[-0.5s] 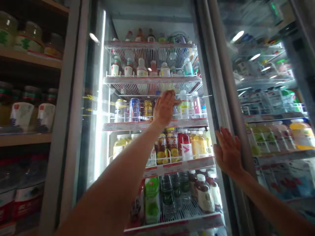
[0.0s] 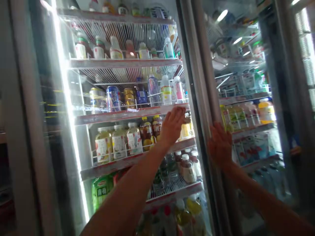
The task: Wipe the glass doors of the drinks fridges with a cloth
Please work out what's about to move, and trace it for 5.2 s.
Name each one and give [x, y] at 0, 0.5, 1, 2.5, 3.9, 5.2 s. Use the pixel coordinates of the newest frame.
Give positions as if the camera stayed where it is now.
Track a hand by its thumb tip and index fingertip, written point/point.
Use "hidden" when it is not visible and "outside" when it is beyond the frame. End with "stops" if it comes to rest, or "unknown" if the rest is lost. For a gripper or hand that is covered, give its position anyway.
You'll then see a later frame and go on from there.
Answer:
small pale wiping cloth: [184, 118] [192, 151] [170, 173] [62, 182] [161, 139] [179, 155]
left hand: [181, 126]/[186, 116] [189, 165]/[194, 157] [163, 193]/[172, 185] [62, 200]/[61, 183] unknown
right hand: [209, 139]/[210, 125] [206, 171]/[205, 157] [193, 187]/[188, 172] [149, 197]/[141, 184] [158, 151]/[157, 138] [171, 165]/[169, 153]

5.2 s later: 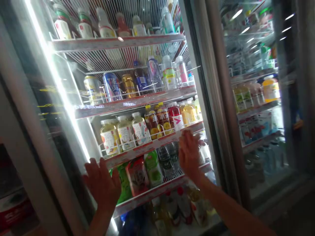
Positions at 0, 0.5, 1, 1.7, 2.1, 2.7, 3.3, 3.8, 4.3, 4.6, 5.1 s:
small pale wiping cloth: [193, 138] [177, 150] [175, 162] [216, 161] [222, 169] [178, 186] [185, 171] [211, 154] [205, 149] [207, 139] [160, 154]
left hand: [117, 169]/[101, 159] [118, 172]/[104, 163] [121, 178]/[108, 170] [135, 197]/[120, 191] [138, 206]/[125, 196] [136, 226]/[123, 213] [140, 213]/[130, 200] [145, 203]/[133, 190] [141, 206]/[133, 190] [140, 204]/[133, 188] [144, 190]/[138, 172]
right hand: [184, 149]/[182, 137] [178, 162]/[172, 152] [178, 177]/[170, 166] [205, 170]/[210, 158] [208, 175]/[214, 164] [180, 202]/[175, 189] [185, 186]/[180, 177] [199, 164]/[201, 152] [197, 161]/[195, 148] [195, 153]/[195, 139] [172, 162]/[160, 155]

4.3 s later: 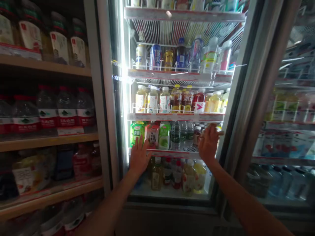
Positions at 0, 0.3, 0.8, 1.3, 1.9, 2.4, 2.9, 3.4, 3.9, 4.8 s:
small pale wiping cloth: [215, 131] [221, 123] [176, 121] [183, 121] [201, 108] [202, 117] [222, 133] [194, 126] [187, 124] [220, 143]
left hand: [150, 151]/[148, 140] [149, 149]/[148, 138] [155, 142]/[155, 129] [155, 142]/[155, 129] [164, 132]/[163, 119] [159, 132]/[154, 118] [160, 135]/[155, 120] [156, 141]/[156, 127] [156, 143]/[156, 129] [158, 143]/[158, 130]
right hand: [203, 139]/[207, 128] [204, 132]/[210, 120] [183, 131]/[177, 119] [187, 130]/[180, 121] [191, 123]/[193, 109] [198, 130]/[196, 118] [215, 140]/[217, 128] [194, 139]/[189, 128] [189, 138]/[183, 127] [214, 150]/[217, 139]

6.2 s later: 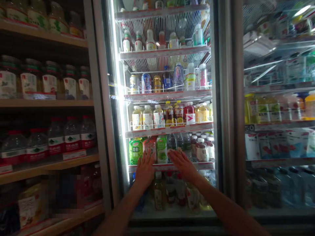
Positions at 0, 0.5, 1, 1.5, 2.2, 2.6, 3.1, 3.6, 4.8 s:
small pale wiping cloth: [172, 154] [160, 141] [150, 143] [137, 164] [122, 149] [142, 148] [158, 154] [178, 143] [214, 127]
left hand: [150, 167]/[154, 153] [137, 168]/[141, 154] [126, 170]/[128, 155] [117, 173]/[121, 157] [105, 173]/[107, 157] [110, 176]/[114, 159] [140, 162]/[144, 147] [145, 155]/[148, 140] [159, 150]/[160, 137]
right hand: [178, 161]/[167, 154] [167, 157]/[157, 147] [154, 158]/[146, 148] [143, 165]/[131, 160] [125, 160]/[115, 153] [148, 163]/[137, 156] [165, 157]/[153, 150] [185, 151]/[174, 143] [204, 135]/[205, 122]

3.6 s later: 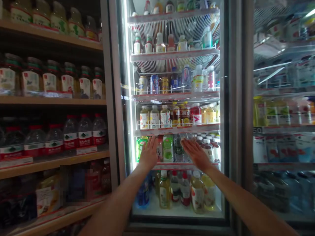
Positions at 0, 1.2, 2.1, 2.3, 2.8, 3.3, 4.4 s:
small pale wiping cloth: [186, 142] [222, 128] [221, 120] [187, 123] [188, 135] [195, 145] [216, 162]
left hand: [154, 153]/[157, 139] [167, 149]/[168, 137] [163, 145]/[164, 134] [163, 144]/[162, 132] [163, 148]/[163, 135] [162, 158]/[165, 145] [161, 167]/[163, 154]
right hand: [192, 151]/[182, 143] [212, 135]/[213, 123] [209, 125]/[214, 113] [192, 132]/[185, 123] [193, 145]/[186, 134] [198, 156]/[193, 146] [208, 170]/[211, 157]

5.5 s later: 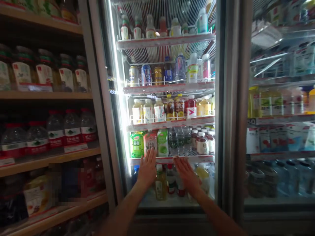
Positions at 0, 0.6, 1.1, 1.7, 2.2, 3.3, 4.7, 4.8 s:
small pale wiping cloth: [178, 161] [205, 144] [222, 139] [180, 142] [168, 147] [153, 136] [132, 116] [145, 115]
left hand: [152, 166]/[156, 151] [152, 167]/[155, 152] [152, 167]/[155, 152] [152, 167]/[155, 151] [150, 165]/[154, 151] [157, 144]/[157, 134] [136, 121]/[131, 111] [143, 120]/[142, 110]
right hand: [185, 171]/[175, 160] [198, 153]/[200, 142] [210, 144]/[216, 133] [186, 151]/[180, 140] [174, 154]/[164, 146] [187, 134]/[190, 123] [179, 128]/[179, 117] [180, 128]/[179, 117]

